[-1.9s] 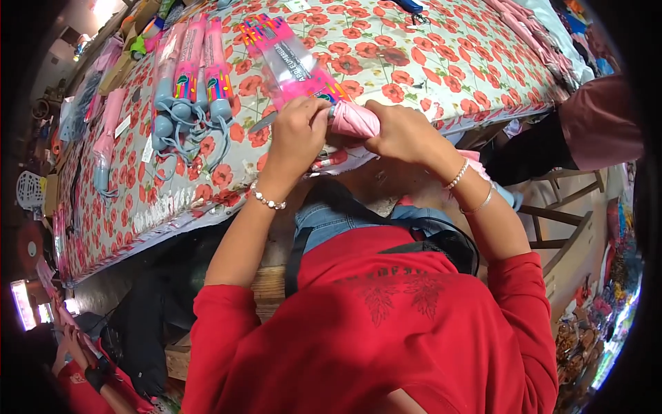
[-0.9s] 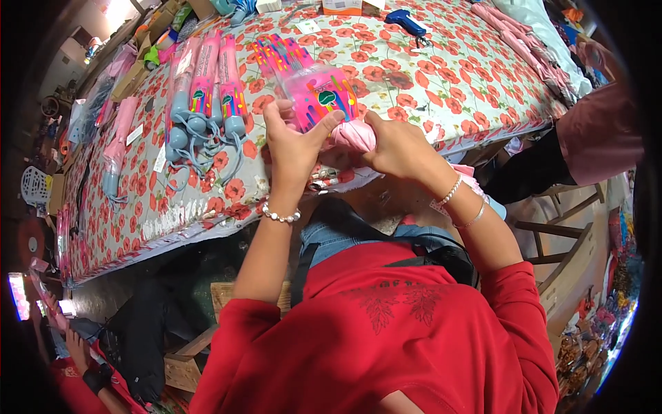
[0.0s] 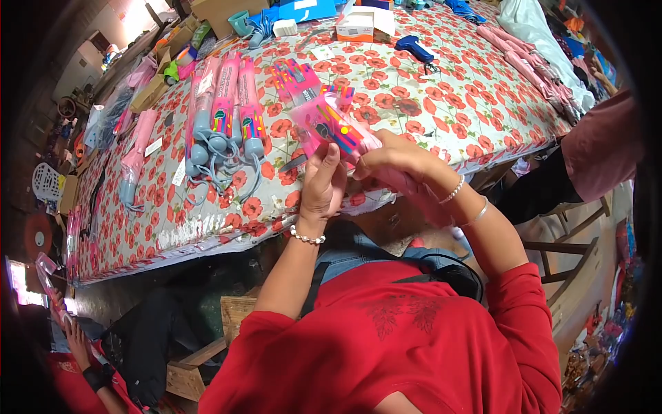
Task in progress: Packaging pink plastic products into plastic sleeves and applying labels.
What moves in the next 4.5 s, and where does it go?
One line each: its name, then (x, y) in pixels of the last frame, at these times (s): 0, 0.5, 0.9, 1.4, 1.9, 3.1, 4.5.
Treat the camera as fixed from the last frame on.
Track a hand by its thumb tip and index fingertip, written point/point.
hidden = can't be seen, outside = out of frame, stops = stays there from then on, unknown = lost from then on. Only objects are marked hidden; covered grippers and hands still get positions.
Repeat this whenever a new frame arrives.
pink folded umbrella with grey handle: (393, 174) (364, 157) (320, 157) (311, 181) (303, 191) (291, 189) (256, 164)
pink printed plastic sleeve: (326, 122) (316, 123) (206, 125) (186, 110) (184, 124) (209, 129) (109, 119)
left hand: (326, 146)/(348, 134) (357, 156)/(366, 122) (209, 126)/(221, 120) (216, 146)/(226, 130) (220, 162)/(229, 146) (244, 158)/(249, 152) (188, 127)/(207, 115)
right hand: (363, 169)/(358, 166) (355, 182)/(342, 172) (386, 185)/(371, 148) (395, 199)/(376, 170) (347, 176)/(325, 153) (320, 202)/(319, 170) (371, 232)/(376, 214)

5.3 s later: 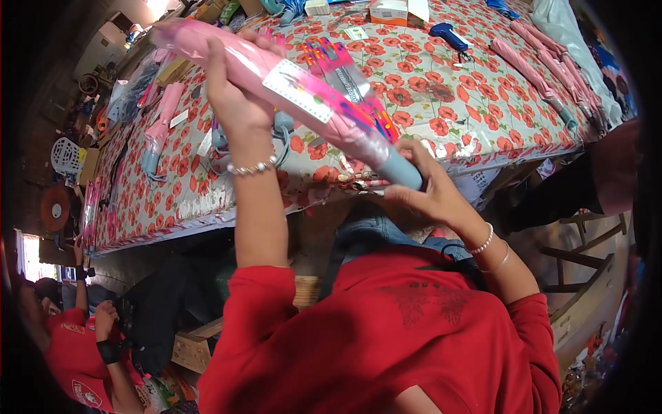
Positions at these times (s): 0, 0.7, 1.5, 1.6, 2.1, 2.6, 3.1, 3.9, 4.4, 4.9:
pink folded umbrella with grey handle: (300, 95) (281, 56) (182, 118) (185, 112) (190, 107) (188, 109) (195, 97) stops
pink printed plastic sleeve: (279, 62) (339, 87) (339, 87) (339, 87) (339, 87) (339, 87) (339, 87) (335, 62) (327, 60) (318, 58)
pink folded umbrella with grey handle: (530, 78) (530, 78) (530, 78) (530, 78) (530, 78) (530, 78) (530, 78) (530, 78) (533, 64) (512, 77)
left hand: (213, 39)/(236, 27) (264, 51)/(254, 42) (177, 138)/(175, 140) (177, 134)/(177, 136) (187, 128)/(178, 135) (192, 126)/(182, 129) (197, 130)/(191, 119) (348, 71)/(329, 70) (341, 49)/(333, 45) (446, 79)/(446, 81)
right hand: (392, 192)/(388, 157) (357, 140)/(360, 101) (304, 130)/(287, 115) (324, 133)/(309, 122) (385, 152)/(375, 146) (403, 156)/(393, 151) (428, 169)/(415, 159) (348, 101)/(355, 81) (508, 53)/(513, 38) (519, 91)/(511, 96)

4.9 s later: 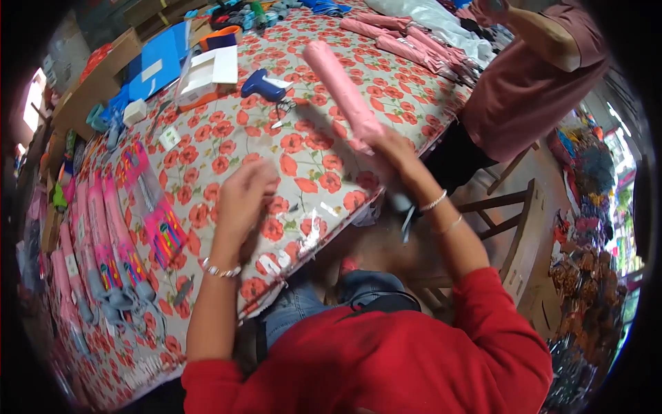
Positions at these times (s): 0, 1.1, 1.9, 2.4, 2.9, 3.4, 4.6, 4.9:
pink folded umbrella with grey handle: (357, 116) (268, 185) (268, 185) (268, 185) (268, 185) (268, 185) (290, 229) (268, 238)
blue tagging gun: (263, 86) (325, 64) (394, 179) (370, 319) (343, 348) (369, 322) (335, 254) (315, 259)
stack of white and green paper tags: (170, 138) (170, 138) (189, 101) (262, 273) (231, 313) (291, 300) (260, 226) (249, 238)
left hand: (267, 171)/(271, 167) (255, 169)/(258, 163) (205, 102)/(206, 102) (262, 274)/(270, 256) (259, 318)/(250, 305) (296, 305)/(294, 289) (273, 233)/(270, 233) (259, 247)/(253, 241)
right hand: (370, 132)/(362, 137) (344, 68)/(333, 69) (386, 209)/(372, 192) (358, 331)/(333, 310) (336, 349)/(305, 323) (373, 314)/(345, 329) (330, 272)/(311, 274) (315, 273)/(297, 267)

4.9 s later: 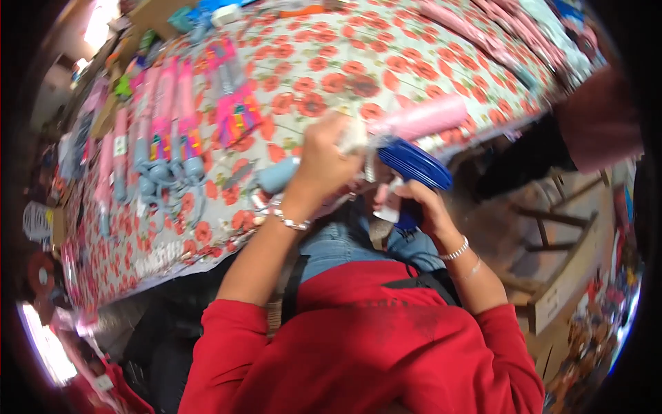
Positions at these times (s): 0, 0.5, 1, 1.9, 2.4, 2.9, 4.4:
pink folded umbrella with grey handle: (372, 135) (382, 155) (368, 159) (112, 148) (142, 162) stops
pink folded umbrella with grey handle: (481, 41) (481, 41) (481, 41) (481, 41) (481, 41) (481, 41) (457, 54)
blue tagging gun: (412, 171) (430, 180) (556, 252) (490, 216) (437, 205) (437, 203) (519, 102)
stack of white and green paper tags: (350, 132) (367, 164) (336, 180) (107, 171) (203, 186) (334, 168) hidden
left hand: (358, 143)/(355, 134) (382, 165)/(379, 146) (349, 185)/(341, 159) (120, 166)/(117, 165) (201, 186)/(210, 155) (359, 168)/(346, 158) (456, 59)/(437, 66)
right hand: (403, 191)/(385, 180) (426, 203)/(407, 211) (536, 277)/(533, 208) (472, 244)/(445, 226) (412, 238)/(396, 218) (416, 230)/(399, 210) (508, 106)/(492, 102)

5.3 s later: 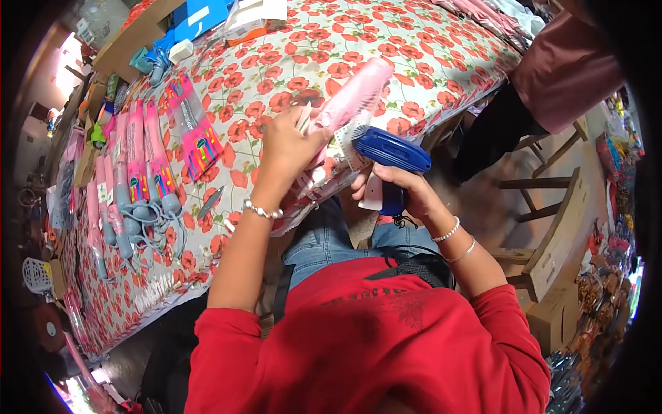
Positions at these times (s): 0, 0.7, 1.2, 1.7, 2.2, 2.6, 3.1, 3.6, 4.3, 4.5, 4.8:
pink folded umbrella with grey handle: (329, 122) (310, 125) (322, 147) (322, 149) (319, 156) (299, 237) (261, 252) (188, 194) (112, 179) (107, 189) (110, 203)
pink folded umbrella with grey handle: hidden hidden hidden hidden hidden hidden (424, 39) (424, 39) (424, 39) (424, 39) (412, 21)
blue tagging gun: (391, 157) (367, 149) (381, 166) (381, 148) (509, 212) (448, 221) (389, 230) (388, 220) (369, 192) (386, 92) (456, 28)
stack of white and green paper tags: (303, 118) (300, 125) (331, 133) (333, 124) (318, 141) (278, 243) (237, 279) (166, 234) (163, 220) (162, 215) (161, 211)
left hand: (322, 127)/(315, 120) (309, 131)/(308, 127) (329, 145)/(320, 145) (328, 144)/(323, 147) (323, 149)/(304, 145) (302, 274)/(286, 261) (271, 300)/(260, 290) (193, 239)/(186, 230) (120, 191)/(112, 201) (115, 183)/(104, 181) (153, 206)/(164, 187)
right hand: (381, 165)/(363, 162) (356, 159)/(344, 162) (369, 172)/(356, 179) (375, 159)/(368, 173) (487, 226)/(456, 218) (421, 246)/(395, 239) (371, 266)/(347, 256) (372, 250)/(357, 247) (353, 218)/(342, 202) (374, 109)/(364, 106) (431, 32)/(435, 35)

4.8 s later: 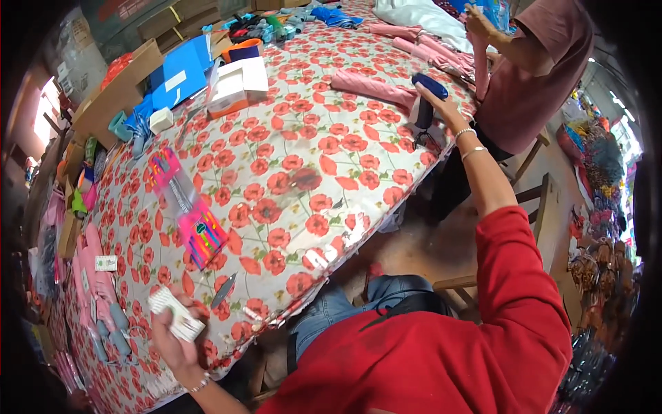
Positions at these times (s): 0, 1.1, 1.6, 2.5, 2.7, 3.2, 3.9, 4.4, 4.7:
pink folded umbrella with grey handle: (388, 93) (299, 223) (299, 223) (296, 202) (299, 217) (315, 236) stops
blue tagging gun: (428, 93) (380, 284) (373, 282) (408, 251) (383, 286) (409, 259) (377, 250) (371, 255) (368, 251)
stack of white and green paper tags: (176, 314) (268, 298) (273, 314) hidden hidden (305, 237) (292, 235) stops
left hand: (166, 310)/(175, 289) (303, 277)/(300, 294) (310, 296)/(304, 298) (287, 205)/(285, 209) (307, 209)/(297, 206) (311, 256)/(296, 255) (315, 245)/(309, 236) (313, 246)/(308, 244) (310, 240)/(306, 243)
right hand: (408, 103)/(408, 102) (373, 300)/(354, 309) (369, 301)/(347, 305) (404, 259)/(380, 264) (382, 297)/(355, 306) (411, 267)/(387, 276) (373, 263)/(356, 268) (367, 268)/(351, 280) (361, 263)/(349, 277)

